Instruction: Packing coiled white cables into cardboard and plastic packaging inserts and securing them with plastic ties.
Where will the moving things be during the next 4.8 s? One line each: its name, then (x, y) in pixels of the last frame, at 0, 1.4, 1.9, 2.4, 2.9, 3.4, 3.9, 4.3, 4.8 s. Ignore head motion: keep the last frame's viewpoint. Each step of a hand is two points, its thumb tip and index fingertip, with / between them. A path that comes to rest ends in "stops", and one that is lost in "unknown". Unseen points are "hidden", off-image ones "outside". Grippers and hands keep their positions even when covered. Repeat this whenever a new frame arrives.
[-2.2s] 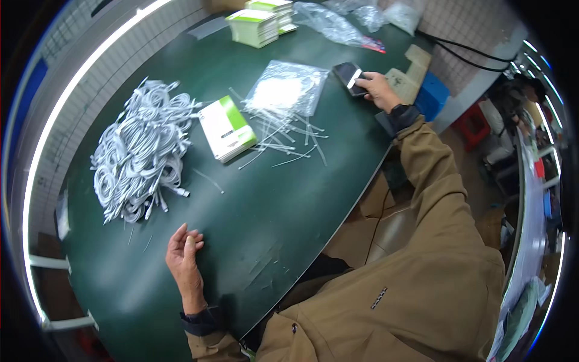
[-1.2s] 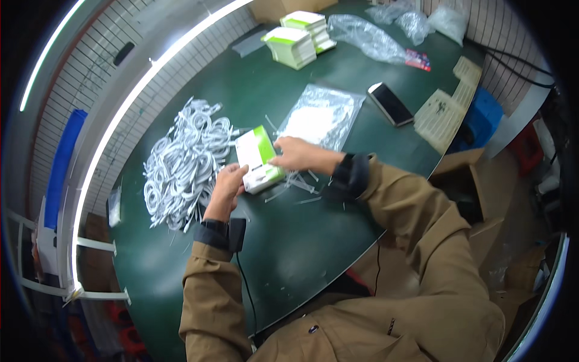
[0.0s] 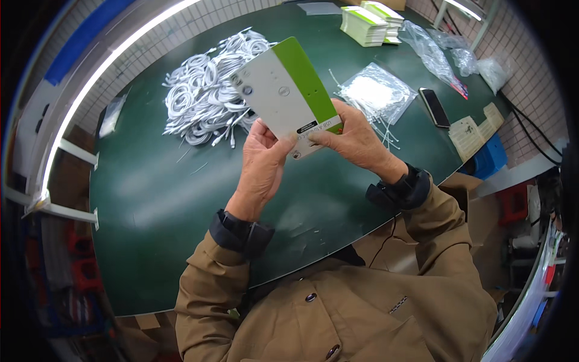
stack of green-and-white packaging cards: (285, 96) (256, 181) (259, 175) (256, 180) (256, 170) (245, 173) stops
bunch of white zip ties: (369, 94) (369, 94) (369, 94) (369, 94) (369, 94) (369, 94) (354, 99) (354, 105) (348, 112)
left hand: (292, 134)/(282, 114) (230, 182)/(217, 168) (227, 181)/(207, 163) (248, 205)/(251, 164) (244, 202)/(243, 159) (285, 206)/(291, 168) (302, 198)/(309, 170) (303, 195)/(312, 170) (302, 194)/(311, 173)
right hand: (312, 137)/(309, 111) (274, 166)/(280, 137) (277, 158)/(278, 128) (278, 196)/(254, 157) (279, 178)/(268, 136) (391, 97)/(411, 89) (383, 96)/(385, 89) (387, 93)/(388, 87) (393, 91)/(395, 87)

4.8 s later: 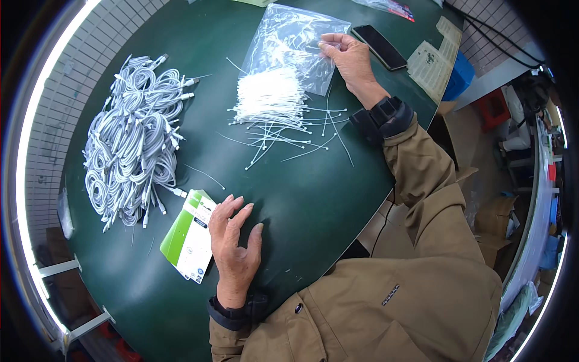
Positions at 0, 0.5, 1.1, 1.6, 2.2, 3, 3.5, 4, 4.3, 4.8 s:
clear plastic bag: (294, 49) (282, 65) (291, 44) (302, 26) outside outside stops
bunch of white zip ties: (271, 100) (268, 108) (266, 118) stops
left hand: (256, 229)/(251, 209) (252, 230)/(250, 218) (252, 230)/(250, 218) (247, 229)/(246, 222) (236, 219)/(237, 213) (247, 211)/(244, 205) (263, 223)/(266, 219) (255, 247)/(256, 247) (242, 255)/(240, 253) (114, 239)/(102, 235)
right hand: (319, 46)/(320, 39) (309, 59)/(307, 51) (322, 43)/(318, 36) (342, 34)/(338, 22) outside (412, 23)/(411, 20) (325, 77)/(316, 70) (263, 102)/(253, 93) (252, 131)/(241, 123) (203, 314)/(178, 304)

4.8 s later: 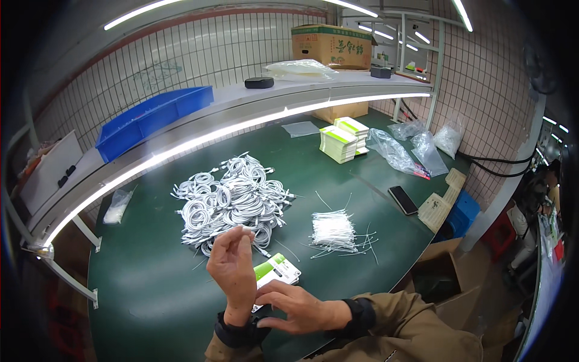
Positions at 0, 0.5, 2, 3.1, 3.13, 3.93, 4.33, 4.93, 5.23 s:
stack of green-and-white packaging cards: (275, 274) (275, 274) (275, 274) (270, 284) (269, 283) (263, 283) (270, 279) (262, 278) (261, 277)
left hand: (244, 238)/(241, 230) (222, 245)/(219, 239) (208, 232)/(207, 229) (263, 310)/(256, 270) (263, 310)/(256, 270) (255, 309)/(252, 271) (261, 307)/(256, 271) (260, 303)/(249, 267) (212, 247)/(209, 227)
right hand: (262, 321)/(253, 303) (247, 340)/(240, 317) (246, 328)/(239, 309) (287, 296)/(267, 265) (287, 296)/(267, 265) (284, 297)/(261, 268) (290, 297)/(265, 267) (292, 297)/(269, 265) (288, 288)/(272, 255)

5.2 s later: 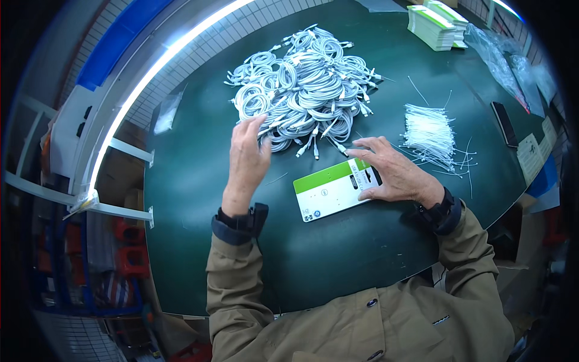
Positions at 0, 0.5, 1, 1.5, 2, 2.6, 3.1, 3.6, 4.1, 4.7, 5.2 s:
coiled white cable: hidden (249, 103) (256, 132) (299, 169) (313, 169) (305, 181) (304, 200) (306, 212) (309, 213) (316, 220) (311, 210)
left hand: (273, 142)/(268, 117) (248, 122)/(245, 110) (244, 134)/(248, 127) (306, 190)/(308, 174) (310, 200)/(322, 189) (268, 186)/(288, 168) (260, 191)/(283, 172) (285, 194)/(301, 186) (295, 197)/(304, 188) (321, 208)/(324, 202) (300, 197)/(305, 186)
right hand: (364, 200)/(350, 154) (363, 170)/(359, 139) (359, 168)/(354, 149) (312, 192)/(298, 181) (338, 159)/(319, 155) (328, 172)/(308, 173) (324, 180)/(306, 193) (318, 194)/(319, 217) (316, 203)/(322, 220) (327, 216)/(325, 222) (328, 190)/(315, 200)

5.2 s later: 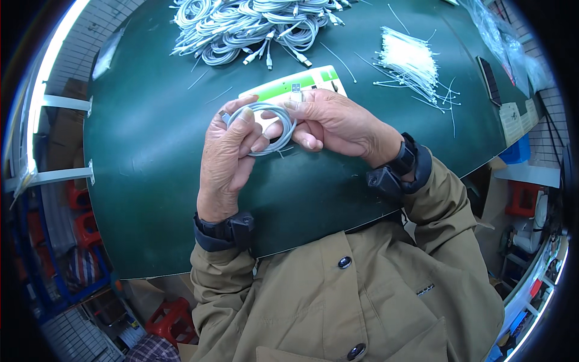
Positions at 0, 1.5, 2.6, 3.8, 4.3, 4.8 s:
coiled white cable: (262, 128) (269, 140) (276, 92) (294, 109) (307, 115) (300, 99)
left hand: (248, 109)/(255, 98) (267, 131)/(265, 108) (308, 129)/(291, 85) (309, 144)/(304, 128) (318, 150)/(323, 135) (304, 145)/(315, 133)
right hand: (286, 100)/(268, 115) (277, 131)/(296, 152) (303, 79)/(279, 63) (326, 126)/(300, 92) (333, 147)/(315, 123) (327, 149)/(323, 126)

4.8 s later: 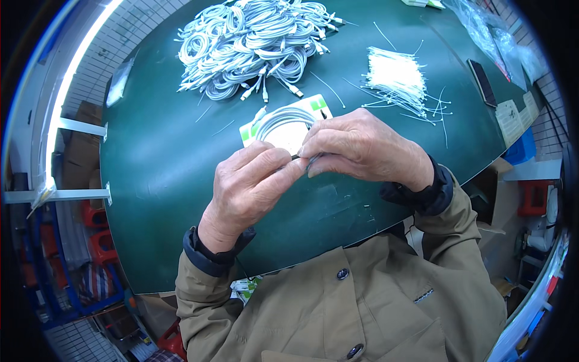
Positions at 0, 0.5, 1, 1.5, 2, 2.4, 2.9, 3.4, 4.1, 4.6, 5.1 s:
coiled white cable: (287, 131) (286, 122) (310, 85) (315, 74) (291, 102) (278, 133) (266, 169) (262, 160) (270, 128) (267, 137) (272, 142)
single green-and-white packaging card: hidden hidden (299, 130) (296, 125) (313, 177) (283, 170) (271, 209) (268, 184) (265, 145) (271, 143) (273, 148)
left hand: (294, 172)/(301, 161) (289, 161)/(297, 149) (295, 159)/(285, 113) (287, 152)/(280, 113) (288, 185)/(290, 176) (286, 181)/(284, 172) (267, 210)/(288, 199) (268, 200)/(273, 183) (265, 156)/(276, 139) (261, 139)/(260, 130) (260, 141)/(265, 134)
right hand: (314, 174)/(307, 154) (310, 151)/(312, 142) (323, 116)/(325, 108) (327, 106)/(328, 96) (313, 133)/(314, 122) (297, 162)/(298, 155) (291, 193)/(288, 187) (291, 187)/(290, 183) (290, 157)/(290, 147) (289, 164)/(282, 153) (292, 168)/(286, 157)

